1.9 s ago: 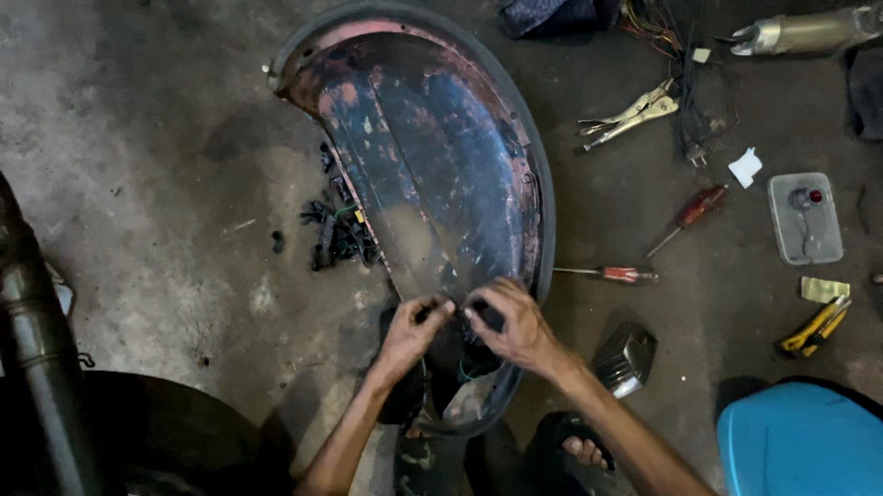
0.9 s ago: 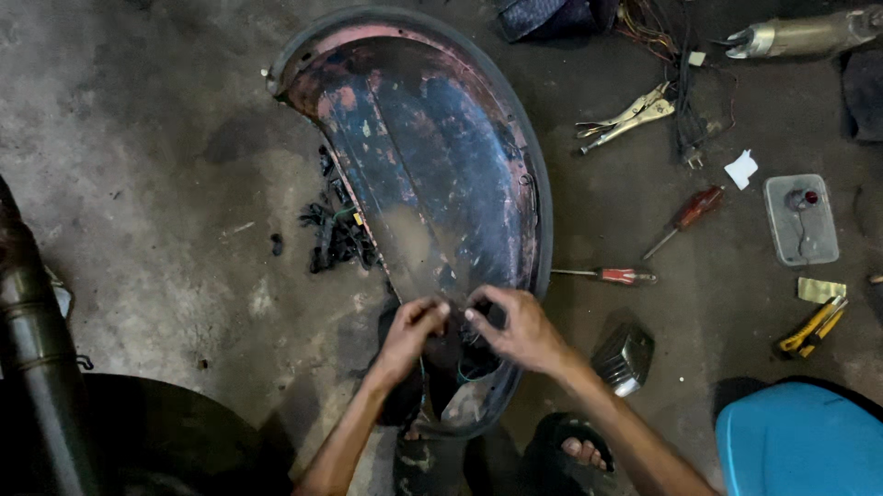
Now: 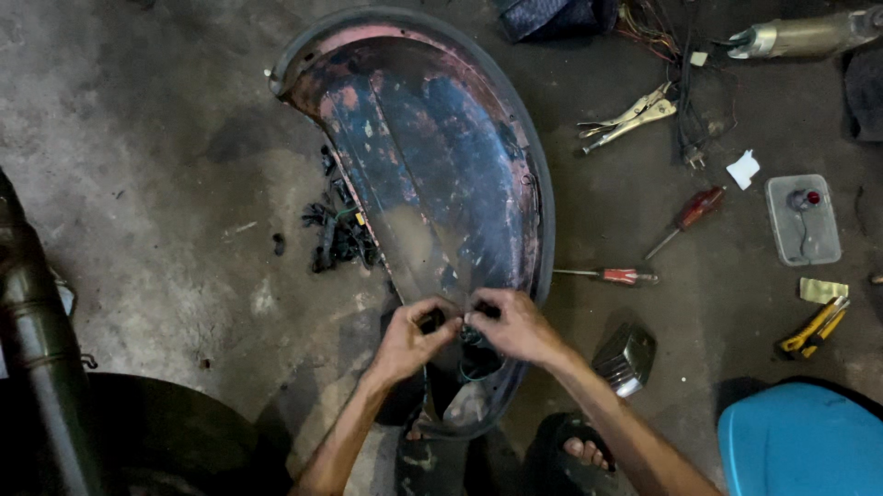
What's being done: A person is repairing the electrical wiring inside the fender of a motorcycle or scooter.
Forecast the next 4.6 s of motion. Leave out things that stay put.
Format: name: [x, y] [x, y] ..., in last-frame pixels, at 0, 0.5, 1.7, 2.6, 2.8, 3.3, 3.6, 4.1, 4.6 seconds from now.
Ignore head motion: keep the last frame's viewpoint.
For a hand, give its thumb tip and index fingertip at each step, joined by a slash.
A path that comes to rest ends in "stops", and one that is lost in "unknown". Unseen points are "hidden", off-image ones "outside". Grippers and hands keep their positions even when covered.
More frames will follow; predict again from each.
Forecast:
left hand: [466, 323]/[462, 319] [462, 316]/[459, 311] [468, 344]/[470, 325] [465, 352]/[468, 304] [463, 352]/[469, 306] [461, 332]/[465, 311] [451, 329]/[454, 321] [450, 316]/[459, 302] [432, 312]/[459, 318]
right hand: [471, 319]/[471, 319] [469, 323]/[468, 313] [547, 331]/[564, 345] [528, 325]/[502, 339] [526, 330]/[502, 341] [535, 330]/[555, 293] [514, 326]/[552, 289] stops

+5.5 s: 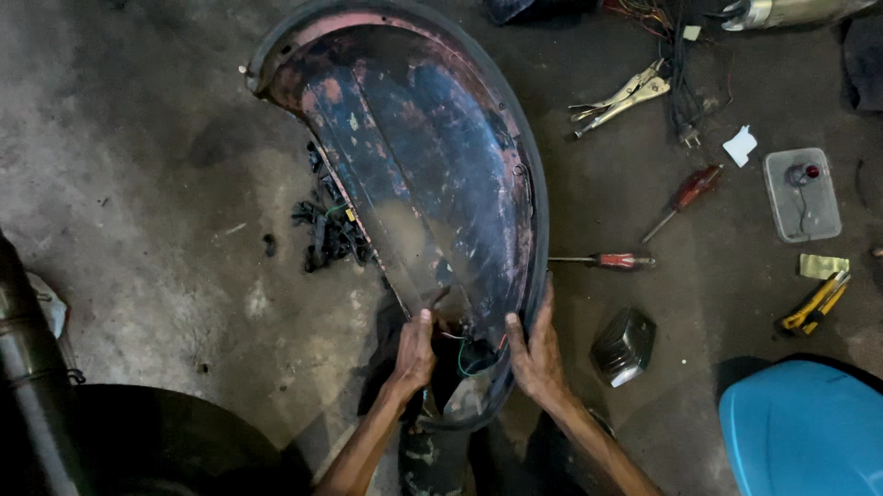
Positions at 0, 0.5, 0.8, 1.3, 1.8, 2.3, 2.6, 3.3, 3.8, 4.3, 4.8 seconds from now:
left hand: [425, 314]/[447, 333] [428, 311]/[449, 297] [431, 310]/[455, 292] [434, 310]/[452, 291] [453, 331]/[474, 318] [408, 275]/[408, 264] [453, 316]/[449, 312] [464, 327]/[458, 325] [460, 328]/[460, 328] [463, 330]/[461, 327] [460, 327]/[452, 326]
right hand: [512, 316]/[547, 274] [512, 314]/[547, 274] [509, 315]/[546, 274] [512, 316]/[550, 274] [511, 316]/[551, 274] [512, 315]/[553, 272] [511, 316]/[550, 275] [514, 316]/[548, 274] [511, 315]/[548, 274] [504, 319]/[536, 284] [489, 334]/[499, 329]

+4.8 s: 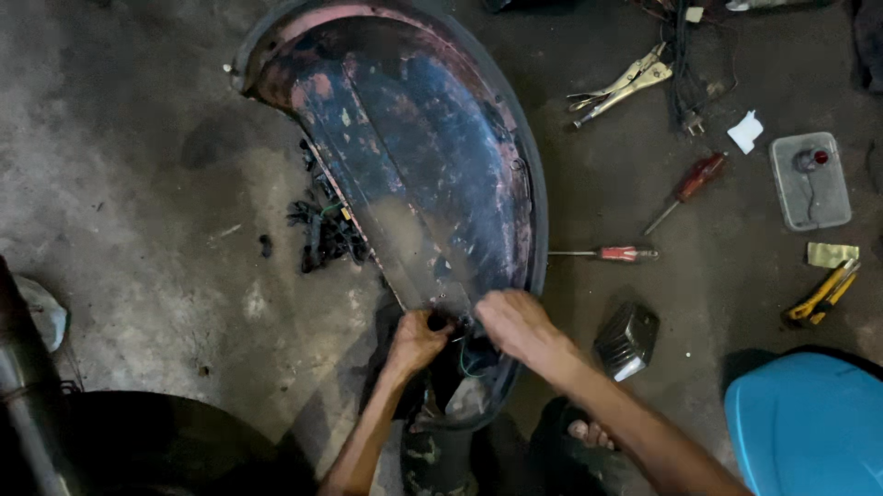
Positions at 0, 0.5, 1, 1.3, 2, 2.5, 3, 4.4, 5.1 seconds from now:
screwdriver with red and clear handle: [607, 252] [607, 252] [607, 252] [607, 252] [607, 252] [607, 252] [607, 252] [534, 342] [525, 345]
left hand: [457, 328]/[450, 325] [457, 328]/[454, 327] [456, 328]/[449, 329] [459, 328]/[450, 329] [457, 327]/[450, 326] [446, 320]/[451, 318] [441, 315]/[441, 309] [474, 316]/[475, 311] [480, 323]/[483, 312]
right hand: [487, 333]/[497, 327] [477, 322]/[487, 312] [470, 321]/[487, 309] [473, 324]/[485, 314] [470, 322]/[483, 311] [466, 324]/[478, 312] [561, 262]/[572, 250] [519, 341]/[511, 319] [514, 345]/[500, 323]

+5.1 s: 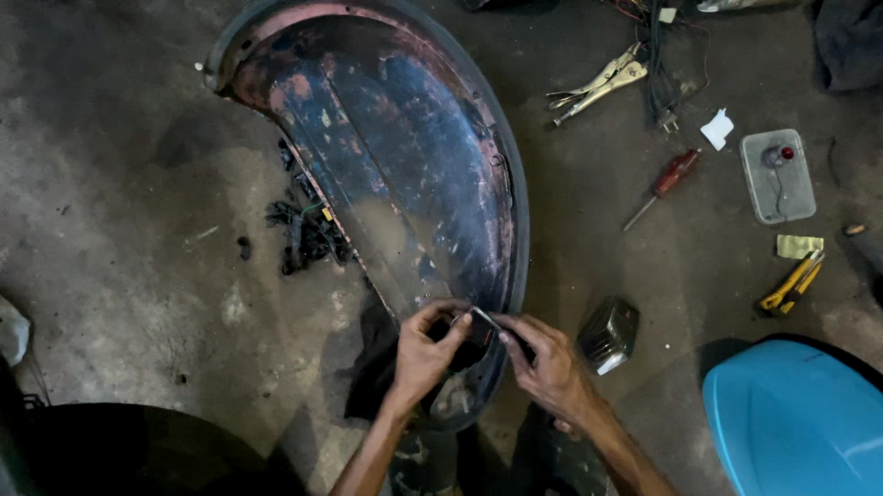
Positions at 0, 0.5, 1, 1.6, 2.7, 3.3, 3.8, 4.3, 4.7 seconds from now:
screwdriver with red and clear handle: [515, 339] [514, 340] [515, 344] [509, 346] [503, 347] [550, 300] hidden hidden hidden
left hand: [469, 319]/[471, 308] [466, 316]/[468, 309] [469, 321]/[473, 314] [465, 318]/[468, 313] [458, 322]/[459, 312] [451, 315]/[450, 307] [456, 329]/[455, 308] [452, 334]/[451, 320] [454, 335]/[452, 323]
right hand: [503, 340]/[488, 319] [504, 340]/[488, 320] [504, 344]/[489, 321] [501, 352]/[486, 330] [493, 348]/[483, 324] [550, 329]/[557, 297] [546, 307]/[547, 289] [501, 337]/[500, 321] [524, 317]/[498, 322]

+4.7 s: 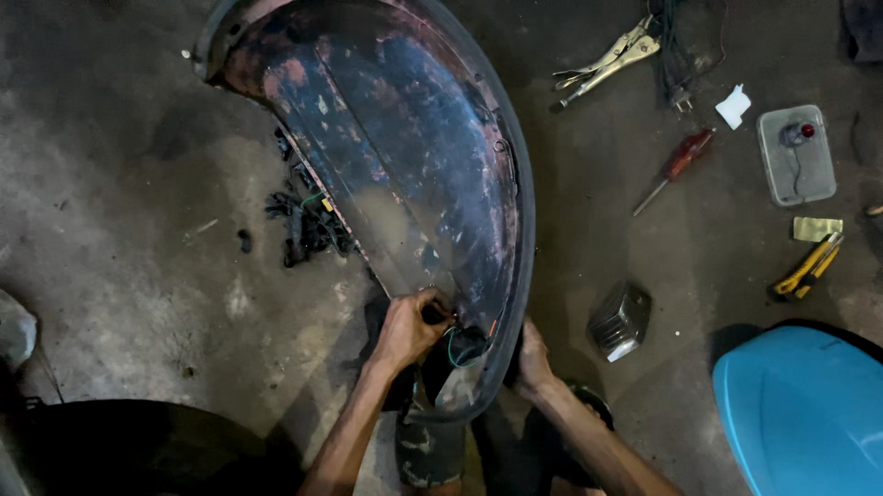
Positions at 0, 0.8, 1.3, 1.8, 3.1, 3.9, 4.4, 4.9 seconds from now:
right hand: [527, 308]/[500, 313] [531, 313]/[498, 314] [529, 308]/[495, 315] [528, 309]/[499, 327] [521, 307]/[495, 331] [507, 320]/[488, 332] [504, 318]/[487, 327] [501, 325]/[483, 330]

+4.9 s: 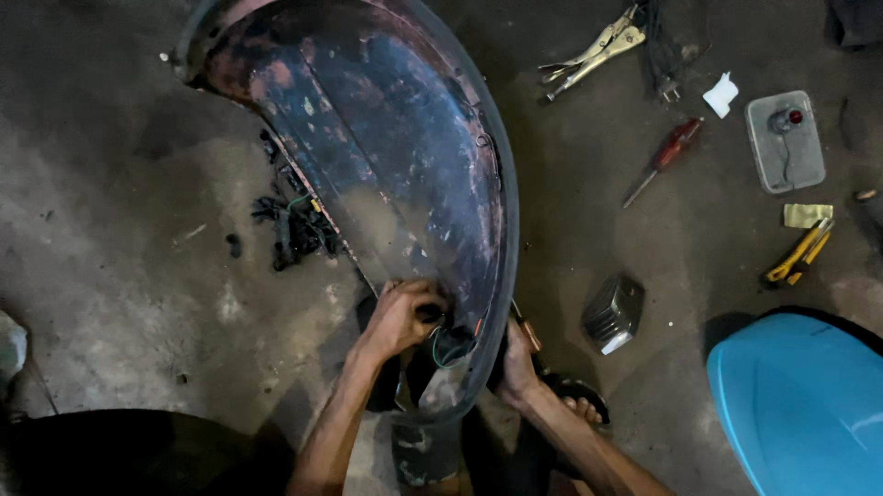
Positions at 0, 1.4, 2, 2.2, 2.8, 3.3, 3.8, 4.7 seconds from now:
left hand: [446, 330]/[446, 311] [419, 288]/[419, 281] [440, 317]/[447, 308] [442, 320]/[443, 308] [442, 322]/[450, 310] [442, 315]/[444, 303] [441, 325]/[453, 303] [445, 294]/[452, 293]
right hand: [495, 320]/[477, 325] [494, 315]/[470, 322] [490, 312]/[481, 332] [485, 306]/[472, 307] [488, 303]/[472, 305] [488, 308]/[475, 308] [488, 307]/[473, 317] [493, 306]/[477, 306]

